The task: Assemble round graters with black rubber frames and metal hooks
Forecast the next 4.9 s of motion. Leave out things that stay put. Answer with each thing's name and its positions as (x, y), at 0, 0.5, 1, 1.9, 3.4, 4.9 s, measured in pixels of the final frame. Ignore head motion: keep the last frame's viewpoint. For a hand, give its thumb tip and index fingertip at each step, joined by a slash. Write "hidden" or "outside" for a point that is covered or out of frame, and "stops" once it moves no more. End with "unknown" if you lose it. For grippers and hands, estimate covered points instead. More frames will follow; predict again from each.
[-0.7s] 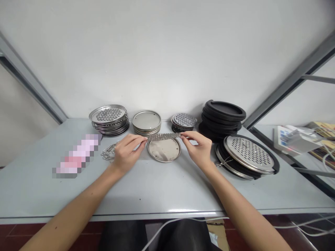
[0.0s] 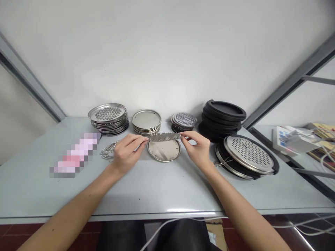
perforated spiked metal grater disc: (165, 137) (165, 139) (165, 138) (162, 137) (160, 140) (157, 141)
right hand: (183, 136)/(179, 135) (183, 137)/(179, 135) (184, 137)/(180, 135) (183, 141)/(179, 139) (180, 147)/(178, 146) (180, 161)/(176, 150)

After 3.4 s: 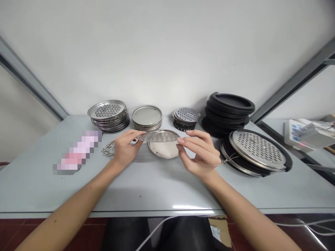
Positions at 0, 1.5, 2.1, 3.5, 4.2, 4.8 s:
right hand: (181, 144)/(178, 143) (181, 158)/(176, 147) (189, 163)/(177, 146) (190, 151)/(184, 137) stops

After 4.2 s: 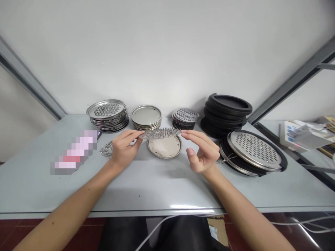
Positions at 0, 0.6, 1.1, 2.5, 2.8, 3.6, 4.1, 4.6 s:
right hand: (187, 149)/(183, 136) (187, 150)/(183, 137) (187, 152)/(181, 140) (183, 157)/(177, 145) (183, 157)/(177, 145) (184, 153)/(178, 143) stops

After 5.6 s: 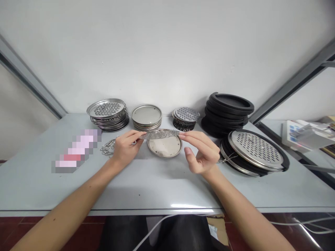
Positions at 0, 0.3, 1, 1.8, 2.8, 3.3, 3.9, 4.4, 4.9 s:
perforated spiked metal grater disc: (161, 134) (162, 132) (161, 136) (165, 138) (166, 141) (166, 141) (165, 143) (162, 146) (161, 163)
round shallow steel tray: (164, 144) (164, 144) (164, 144) (164, 144) (164, 144) (163, 144) (163, 144) (161, 146) (160, 164)
left hand: (143, 137)/(147, 134) (143, 136)/(147, 134) (145, 138)/(147, 138) (151, 146)/(153, 141) (155, 153)/(157, 147) (155, 152)/(158, 149) (155, 152)/(157, 149) (158, 160)/(157, 157) (150, 183)/(162, 143)
right hand: (187, 148)/(180, 139) (187, 142)/(181, 134) (179, 137)/(175, 138) (183, 137)/(179, 137) (180, 138)/(178, 136) (179, 140)/(178, 141) (178, 143)/(177, 146) (175, 145)/(172, 148) (173, 153)/(171, 157)

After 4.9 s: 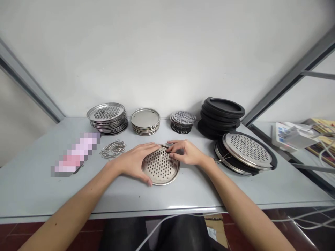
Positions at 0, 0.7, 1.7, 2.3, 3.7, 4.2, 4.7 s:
perforated spiked metal grater disc: (160, 165) (161, 156) (164, 153) stops
round shallow steel tray: (160, 166) (161, 156) (164, 153) stops
left hand: (150, 185)/(161, 146) (156, 177)/(160, 143) (160, 170)/(161, 142) (160, 169)/(160, 142) (159, 170)/(160, 141) (157, 169)/(159, 142) (111, 120)/(111, 115)
right hand: (172, 155)/(170, 159) (170, 152)/(171, 159) (167, 147)/(166, 139) (166, 148)/(165, 140) (167, 144)/(164, 141) (169, 143)/(166, 138) (170, 142)/(167, 138)

